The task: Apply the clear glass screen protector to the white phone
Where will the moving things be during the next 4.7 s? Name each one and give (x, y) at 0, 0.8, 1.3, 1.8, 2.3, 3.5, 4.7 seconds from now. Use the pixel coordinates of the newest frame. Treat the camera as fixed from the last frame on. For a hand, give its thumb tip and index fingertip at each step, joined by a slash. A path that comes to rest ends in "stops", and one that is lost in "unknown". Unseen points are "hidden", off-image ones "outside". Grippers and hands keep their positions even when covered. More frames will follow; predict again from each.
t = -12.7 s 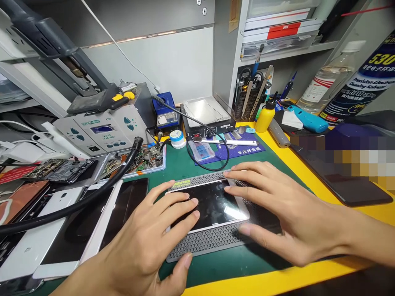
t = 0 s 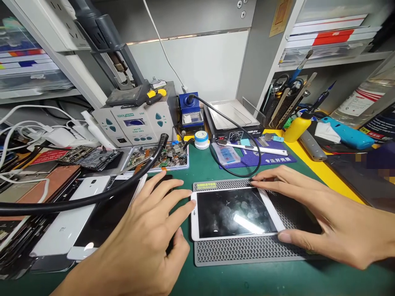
left hand: (178, 226)/(202, 208) (179, 222)/(199, 202) (180, 220)/(199, 203) (183, 224)/(205, 209) (184, 227)/(208, 211) (188, 231)/(207, 219) (188, 225)/(205, 201)
right hand: (281, 232)/(255, 188) (281, 232)/(255, 187) (280, 222)/(255, 187) (281, 223)/(256, 187) (278, 220)/(256, 186) (273, 215)/(252, 184) (272, 215)/(254, 186)

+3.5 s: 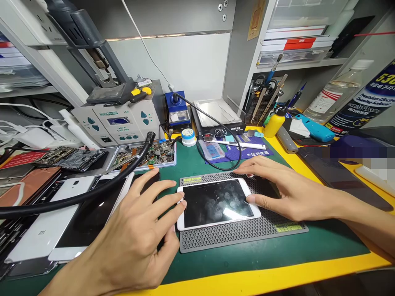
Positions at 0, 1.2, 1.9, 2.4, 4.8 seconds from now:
left hand: (173, 221)/(191, 209) (174, 216)/(190, 193) (174, 218)/(189, 203) (174, 225)/(191, 213) unknown
right hand: (250, 201)/(233, 175) (249, 201)/(235, 177) (249, 199)/(236, 176) (253, 193)/(238, 182) (268, 174)/(249, 176)

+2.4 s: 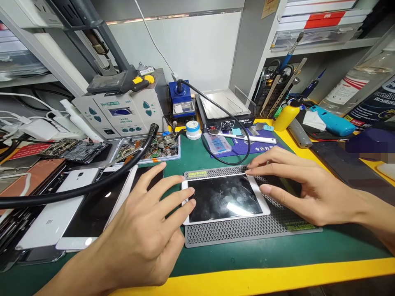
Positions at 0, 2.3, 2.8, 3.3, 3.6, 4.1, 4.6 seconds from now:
right hand: (263, 189)/(247, 178) (281, 170)/(259, 172) (280, 169)/(258, 171) (278, 167)/(258, 170) (276, 183)/(254, 182) (271, 208)/(245, 196) (283, 232)/(251, 209)

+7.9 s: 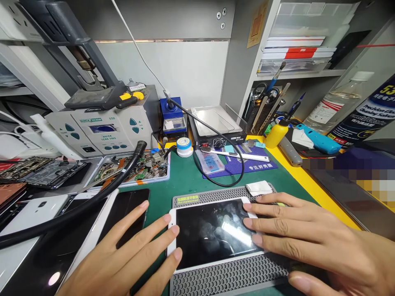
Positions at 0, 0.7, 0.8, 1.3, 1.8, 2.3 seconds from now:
left hand: (164, 266)/(176, 261) outside/(178, 254) (162, 277)/(177, 259) (165, 281)/(185, 260) outside/(180, 251) outside/(179, 258)
right hand: (297, 270)/(258, 243) (295, 267)/(254, 238) (293, 265)/(255, 239) (300, 268)/(263, 244) (288, 265)/(249, 230) (291, 257)/(255, 233)

